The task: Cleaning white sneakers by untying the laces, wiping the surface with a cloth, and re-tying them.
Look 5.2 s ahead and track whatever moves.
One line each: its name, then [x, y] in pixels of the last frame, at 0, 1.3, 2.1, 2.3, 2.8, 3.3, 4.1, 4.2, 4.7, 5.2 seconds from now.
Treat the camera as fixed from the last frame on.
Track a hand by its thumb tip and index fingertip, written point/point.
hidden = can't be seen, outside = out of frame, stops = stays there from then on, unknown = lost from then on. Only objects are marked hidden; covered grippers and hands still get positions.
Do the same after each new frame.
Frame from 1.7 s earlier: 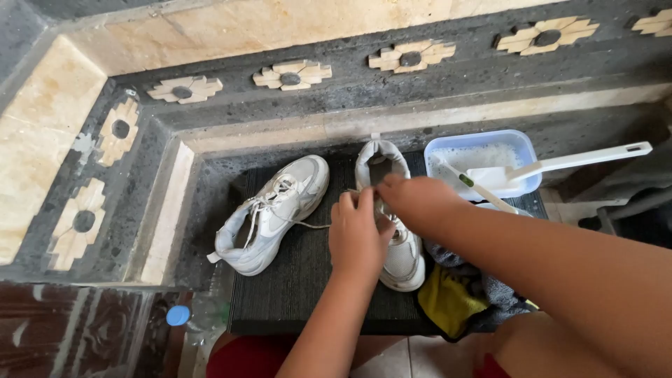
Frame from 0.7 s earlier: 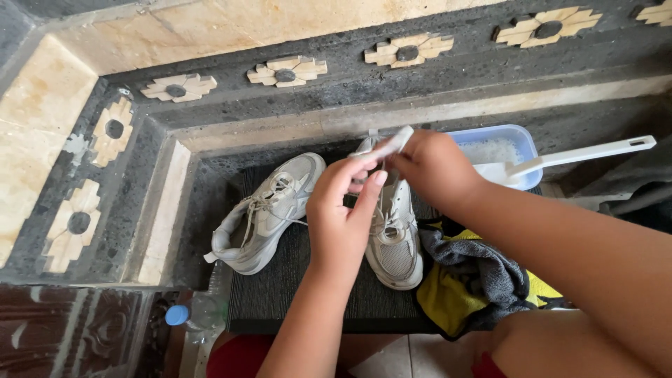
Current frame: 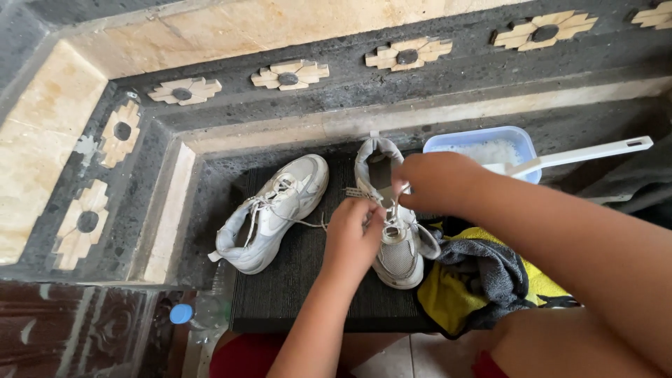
white sneaker: [391, 216] [366, 214] [361, 211] [357, 212] [369, 210] [388, 197] [388, 197] [388, 197] [388, 217] [384, 219]
white shoelace: [388, 208] [376, 217] [373, 211] [370, 210] [383, 205] [400, 202] [426, 210] [427, 200] [408, 233] [403, 233]
left hand: [382, 212]/[378, 211] [366, 209]/[356, 191] [354, 204]/[362, 190] [355, 204]/[359, 192] [379, 206]/[380, 185] [361, 204]/[355, 189] [432, 217]/[427, 223] [438, 214]/[435, 212] [378, 197]/[389, 187] [384, 205]/[386, 201]
right hand: [400, 197]/[405, 190] [392, 199]/[386, 198] [402, 202]/[375, 187] [398, 199]/[375, 182] [409, 195]/[401, 184] [439, 154]/[422, 164] [417, 178]/[402, 193] [416, 172]/[403, 186] [407, 203]/[421, 223] [408, 204]/[420, 223]

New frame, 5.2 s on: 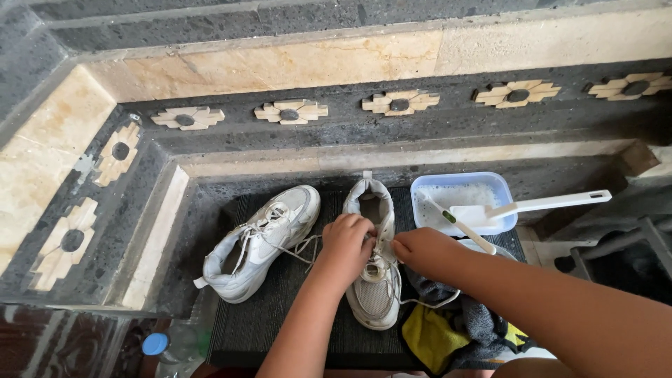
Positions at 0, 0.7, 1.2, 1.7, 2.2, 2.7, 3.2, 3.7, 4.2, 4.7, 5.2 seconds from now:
white shoelace: [388, 269] [385, 268] [387, 271] [384, 264] [376, 260] [369, 250] [365, 243] [360, 236] [347, 220] [335, 225] [343, 252]
left hand: [371, 240]/[373, 236] [373, 242]/[375, 237] [368, 239]/[372, 235] [373, 241]/[373, 239] [361, 228]/[364, 229] [360, 217]/[363, 213] [365, 231]/[366, 230] [338, 213]/[345, 216] [309, 198]/[319, 196] [280, 209]/[290, 209] [345, 268]/[345, 256]
right hand: [394, 240]/[405, 260] [389, 249]/[389, 246] [392, 234]/[380, 218] [388, 245]/[385, 236] [376, 238]/[383, 236] [356, 210]/[356, 213] [345, 197]/[345, 193] [368, 226]/[371, 228] [381, 236]/[381, 240] [366, 243]/[375, 239] [373, 223]/[366, 225]

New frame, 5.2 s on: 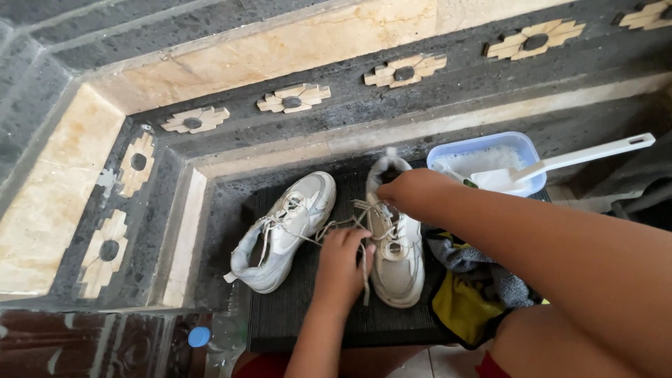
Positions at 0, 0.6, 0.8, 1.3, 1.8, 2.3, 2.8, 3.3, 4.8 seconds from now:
white shoelace: [368, 231] [366, 227] [362, 218] [330, 212] [383, 243] [387, 233] [384, 230] [386, 228] [382, 238]
left hand: [372, 246]/[370, 235] [358, 225]/[357, 212] [343, 217]/[342, 181] [285, 197]/[288, 185] [372, 231]/[367, 212] [374, 246]/[382, 234] [364, 231]/[361, 216] [373, 233]/[377, 208] [372, 257]/[376, 219]
right hand: [394, 199]/[387, 201] [383, 212]/[390, 215] [387, 218]/[389, 213] [390, 223]/[383, 205] [386, 223]/[396, 212] [389, 226]/[401, 216] [390, 222]/[397, 215] [393, 223]/[393, 210] [422, 238]/[398, 219]

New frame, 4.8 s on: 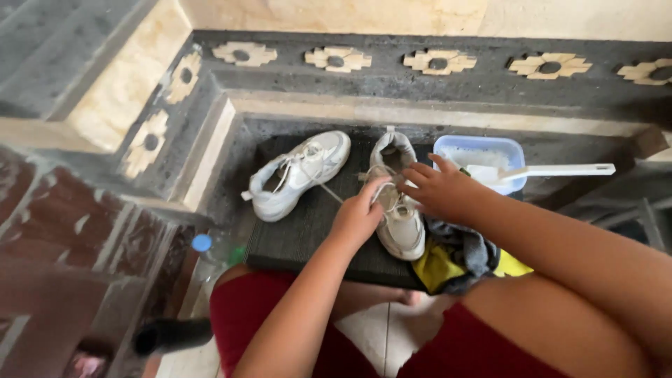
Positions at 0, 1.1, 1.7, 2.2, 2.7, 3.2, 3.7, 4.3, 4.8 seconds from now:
white shoelace: [388, 195] [395, 188] [378, 196] [363, 173] [376, 202] [378, 200] [388, 197] stops
left hand: [377, 208]/[388, 179] [380, 188]/[390, 158] [368, 154]/[373, 135] [282, 143]/[286, 123] [360, 202]/[348, 209] [359, 199]/[362, 198] [386, 204]/[384, 214] [387, 201]/[385, 216] [389, 204]/[385, 220]
right hand: [418, 207]/[403, 186] [401, 197]/[402, 188] [397, 184]/[402, 186] [399, 181]/[397, 179] [395, 193]/[399, 189] [398, 194]/[404, 192] [399, 201]/[403, 192] stops

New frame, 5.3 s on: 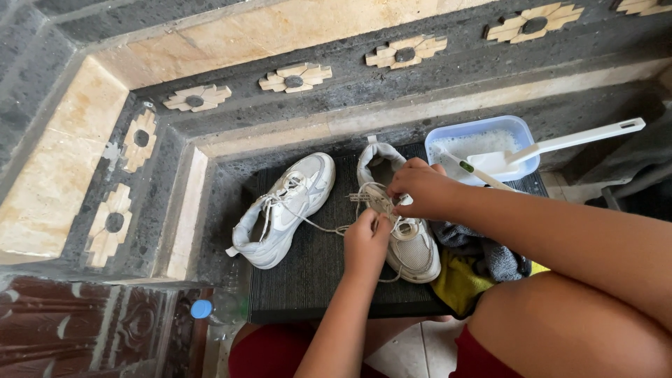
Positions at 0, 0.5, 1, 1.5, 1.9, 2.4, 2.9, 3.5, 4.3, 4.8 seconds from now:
white sneaker: [398, 214] [397, 214] [395, 215] [386, 213] [389, 213] [389, 214] [391, 213] [391, 213] [384, 225] [382, 221]
white shoelace: [380, 209] [381, 203] [389, 206] [391, 201] [382, 206] [391, 199] [390, 203] [391, 194] [382, 217] [381, 211]
left hand: [381, 218]/[380, 236] [386, 206]/[386, 226] [382, 201]/[377, 215] [371, 204]/[355, 197] [350, 212]/[342, 197] [371, 216]/[355, 197] [382, 190]/[379, 194] [379, 196]/[384, 204] [346, 201]/[350, 221] [343, 206]/[349, 221]
right hand: [393, 213]/[397, 202] [394, 204]/[397, 202] [392, 197]/[394, 198] [422, 171]/[403, 160] [400, 171]/[397, 172] [401, 156]/[403, 139] [395, 177]/[403, 174] [398, 170]/[402, 165] [403, 164]/[399, 177] [404, 159]/[405, 176]

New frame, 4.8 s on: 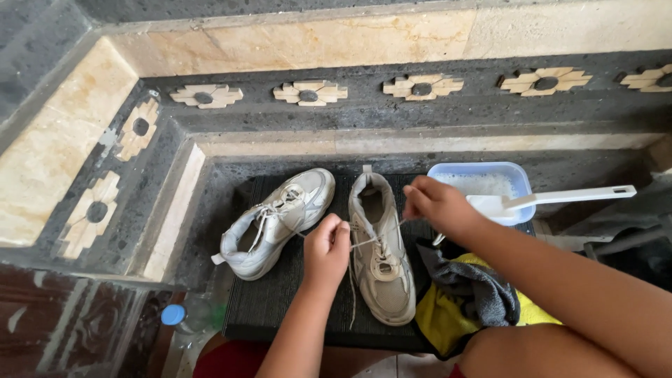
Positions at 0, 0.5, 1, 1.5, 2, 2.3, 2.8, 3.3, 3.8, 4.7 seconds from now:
white shoelace: [378, 238] [387, 242] [411, 262] [416, 288] [415, 285] [414, 284] [415, 278] [409, 273] [417, 262] [408, 244]
left hand: [340, 227]/[345, 244] [356, 245]/[361, 232] [382, 248]/[375, 237] [388, 251]/[381, 243] [387, 244]/[382, 242] [382, 241]/[378, 239] [384, 235]/[379, 234] [387, 236]/[382, 236] [400, 247]/[392, 233] [395, 240]/[388, 238]
right hand: [408, 190]/[406, 206] [425, 228]/[440, 259] [444, 261]/[433, 235] [428, 234]/[438, 240] [412, 246]/[411, 240] [414, 235]/[409, 230] [409, 233]/[411, 236] [394, 231]/[407, 246] [390, 233]/[393, 218] [406, 183]/[402, 181]

